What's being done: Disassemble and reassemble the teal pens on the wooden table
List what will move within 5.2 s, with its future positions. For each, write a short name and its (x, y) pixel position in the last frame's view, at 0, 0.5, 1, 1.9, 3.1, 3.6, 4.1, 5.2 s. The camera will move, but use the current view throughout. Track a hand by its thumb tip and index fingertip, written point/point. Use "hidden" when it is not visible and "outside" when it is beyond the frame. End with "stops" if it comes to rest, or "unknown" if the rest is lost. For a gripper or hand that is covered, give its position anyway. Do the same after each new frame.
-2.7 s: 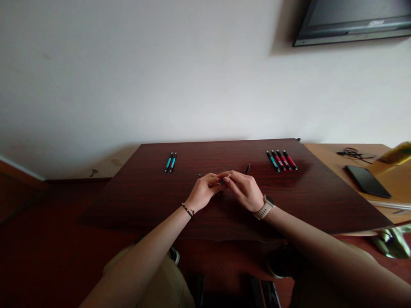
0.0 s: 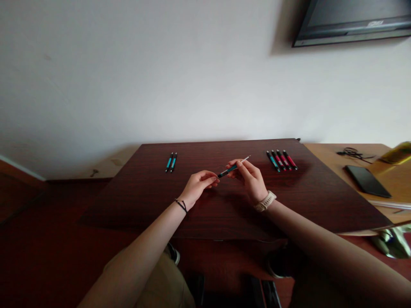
teal pen barrel with refill: (231, 169) (230, 171) (231, 172) stops
right hand: (239, 162)/(231, 164) (238, 164)/(231, 170) (243, 160)/(230, 172) (238, 163)/(230, 174) (241, 160)/(229, 163) (243, 159)/(230, 173) (247, 157)/(242, 175) (246, 158)/(243, 176)

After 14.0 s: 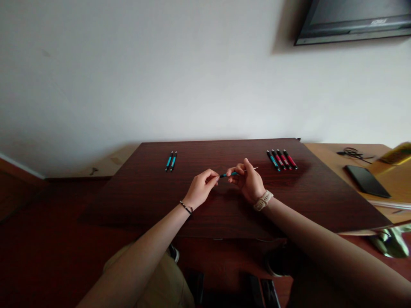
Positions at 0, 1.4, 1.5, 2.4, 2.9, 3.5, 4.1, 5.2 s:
teal pen barrel with refill: (234, 174) (232, 169) (228, 167) stops
black pen grip section: hidden (249, 166) (249, 166) (248, 168) (247, 169) (244, 174) (244, 175) (250, 162)
right hand: (245, 158)/(244, 175) (228, 173)/(223, 167) (229, 173)/(226, 164) (245, 170)/(244, 161) (240, 172)/(240, 170) (237, 179)/(239, 177) (237, 180)/(239, 177) (237, 164)/(239, 170)

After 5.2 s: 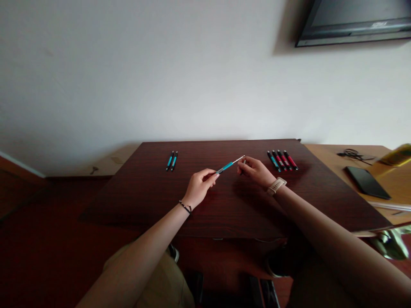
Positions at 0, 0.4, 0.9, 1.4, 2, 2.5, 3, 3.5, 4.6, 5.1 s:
right hand: (238, 164)/(240, 169) (248, 156)/(248, 156) (247, 156)/(249, 155) (246, 156)/(248, 155) (248, 156)/(250, 154) (246, 157)/(248, 154) (246, 156)/(249, 154) (245, 160)/(246, 155) (241, 159)/(241, 158) (255, 151)/(257, 151)

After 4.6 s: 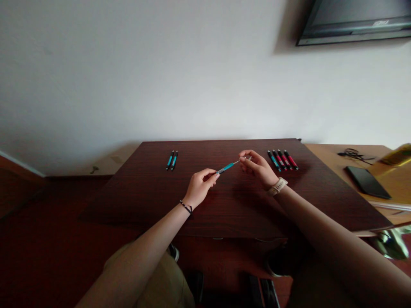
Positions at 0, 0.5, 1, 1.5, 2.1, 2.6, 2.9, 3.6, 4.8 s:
right hand: (241, 159)/(241, 158) (255, 151)/(257, 151) (249, 154)/(249, 154) (247, 155)/(248, 155) (243, 159)/(245, 155) (246, 157)/(248, 153) (242, 159)/(243, 155) (247, 158)/(250, 153) (239, 162)/(237, 160)

